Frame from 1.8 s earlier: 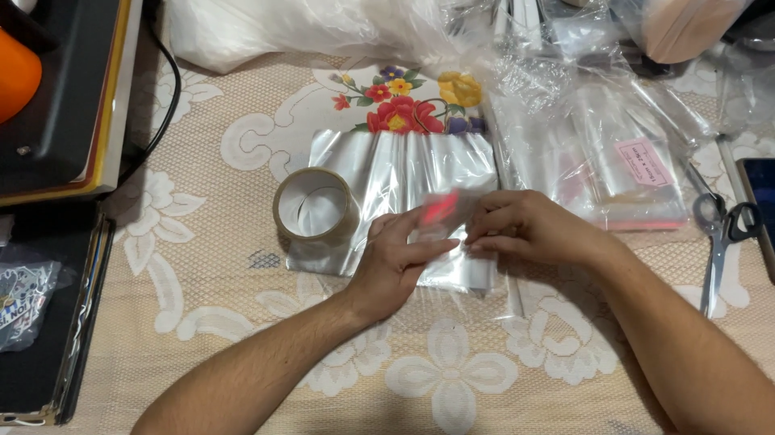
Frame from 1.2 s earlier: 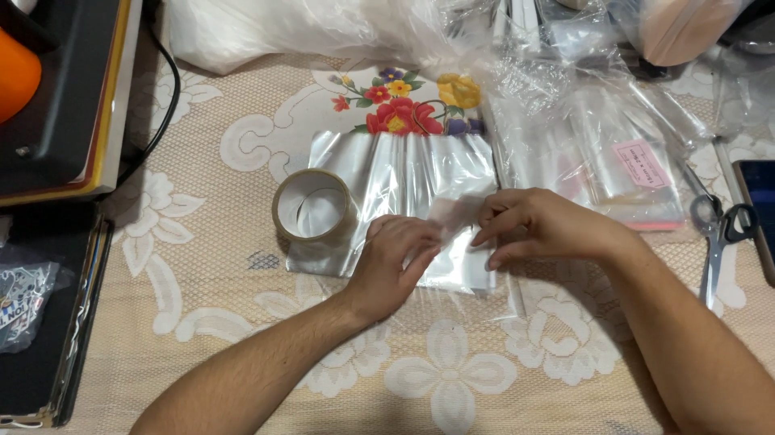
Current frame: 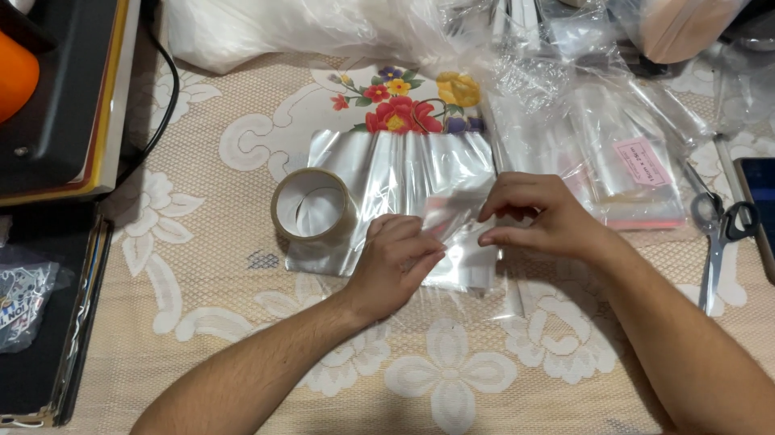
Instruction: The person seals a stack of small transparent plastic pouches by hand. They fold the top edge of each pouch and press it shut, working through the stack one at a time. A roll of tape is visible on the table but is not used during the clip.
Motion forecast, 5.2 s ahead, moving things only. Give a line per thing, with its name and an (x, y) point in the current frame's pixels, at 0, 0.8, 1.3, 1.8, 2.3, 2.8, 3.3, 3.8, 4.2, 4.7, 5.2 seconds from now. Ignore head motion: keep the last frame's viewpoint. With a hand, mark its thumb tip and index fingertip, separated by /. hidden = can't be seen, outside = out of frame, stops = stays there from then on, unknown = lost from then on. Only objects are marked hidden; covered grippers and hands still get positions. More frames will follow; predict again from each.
stack of clear plastic pouches: (401, 203) (401, 203) (402, 203) (401, 204) (401, 203) (401, 204) (401, 202) (401, 202) (402, 202) (404, 207) (408, 217)
left hand: (443, 257)/(442, 253) (433, 252)/(457, 250) (448, 267)/(449, 249) (433, 251)/(438, 222) (440, 258)/(453, 249) (441, 255)/(441, 253) (430, 250)/(455, 234) (452, 277)/(451, 245) (442, 253)/(444, 248) (451, 261)/(450, 255) (447, 270)/(445, 263)
right hand: (473, 245)/(474, 225) (479, 277)/(461, 248) (465, 243)/(461, 234) (481, 269)/(468, 245) (468, 240)/(463, 237) (484, 258)/(482, 246) (472, 256)/(462, 247) (466, 235)/(462, 233) (471, 258)/(466, 232) (465, 252)/(464, 220) (482, 269)/(475, 206)

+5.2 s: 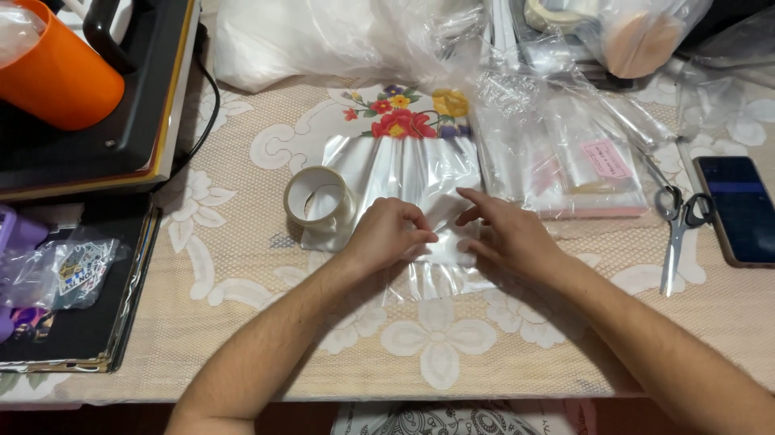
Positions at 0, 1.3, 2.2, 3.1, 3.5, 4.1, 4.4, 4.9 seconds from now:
left hand: (433, 241)/(431, 237) (430, 231)/(439, 227) (439, 237)/(439, 175) (415, 242)/(417, 201) (414, 236)/(412, 200) (413, 226)/(412, 206) (413, 234)/(413, 213) (412, 235)/(417, 205)
right hand: (464, 244)/(456, 189) (453, 220)/(460, 209) (450, 213)/(448, 196) (470, 211)/(446, 204) (465, 213)/(439, 210) (480, 172)/(447, 200) (440, 143)/(472, 168) (440, 143)/(447, 139)

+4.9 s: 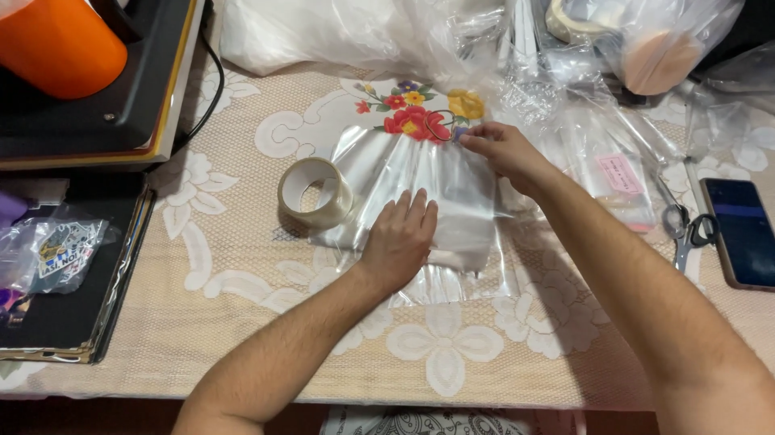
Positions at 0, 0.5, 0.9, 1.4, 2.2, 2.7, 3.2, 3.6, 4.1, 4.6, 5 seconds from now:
roll of packing tape: (315, 193) (315, 193) (315, 193) (305, 166) (390, 91) stops
left hand: (424, 235)/(433, 205) (422, 241)/(433, 209) (423, 246)/(434, 208) (422, 249)/(430, 210) (421, 248)/(425, 203) (423, 246)/(423, 204) (425, 245)/(426, 199) (409, 233)/(418, 198) (410, 223)/(402, 203) (410, 239)/(410, 214) (413, 231)/(413, 207)
right hand: (459, 143)/(464, 140) (442, 152)/(447, 148) (388, 168)/(395, 136) (336, 187)/(329, 164) (375, 149)/(387, 136) (446, 227)/(407, 155) (476, 217)/(441, 209) (464, 202)/(447, 196) (481, 202)/(491, 188) (433, 167)/(427, 154) (445, 161)/(436, 141)

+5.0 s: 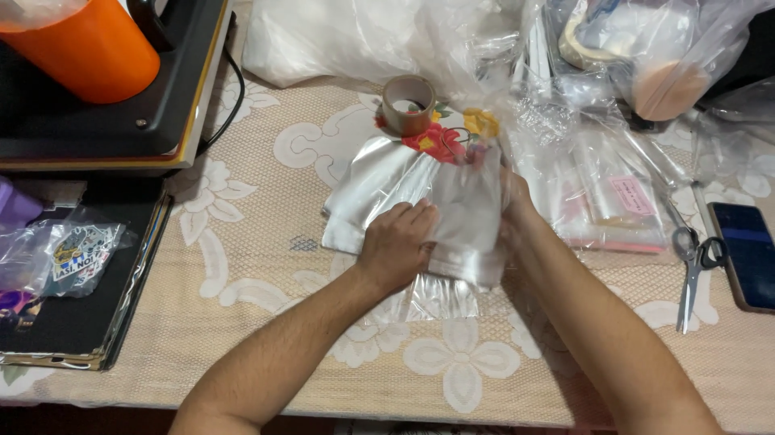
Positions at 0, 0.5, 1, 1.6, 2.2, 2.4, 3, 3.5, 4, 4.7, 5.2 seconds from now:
left hand: (433, 237)/(433, 213) (433, 248)/(422, 256) (440, 240)/(452, 216) (437, 253)/(446, 213) (446, 224)/(481, 214) (445, 238)/(457, 233) (437, 228)/(464, 215) (452, 230)/(457, 221) (440, 215)/(460, 170) (456, 231)/(463, 189) (446, 215)/(459, 192)
right hand: (464, 170)/(454, 150) (457, 198)/(478, 141) (494, 210)/(465, 193) (507, 223)/(470, 220) (477, 198)/(474, 189) (483, 198)/(474, 191) (487, 264)/(478, 236) (471, 201)/(475, 204) (487, 251)/(482, 235) (473, 202)/(475, 203) (503, 258)/(490, 248)

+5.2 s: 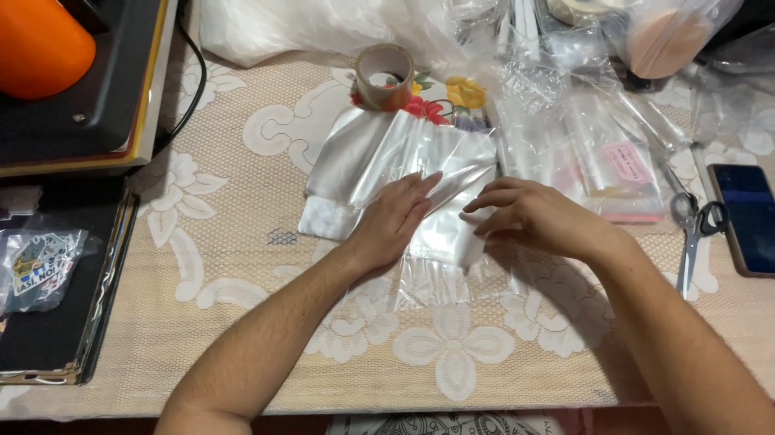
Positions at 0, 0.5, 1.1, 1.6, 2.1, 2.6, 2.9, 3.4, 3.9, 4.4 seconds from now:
right hand: (490, 246)/(476, 235) (467, 198)/(470, 192) (482, 255)/(467, 245) (474, 225)/(471, 220) (463, 211)/(458, 207) (460, 198)/(459, 193) (449, 195)/(455, 190) (454, 168)/(447, 170) (486, 242)/(473, 239) (462, 192)/(461, 190)

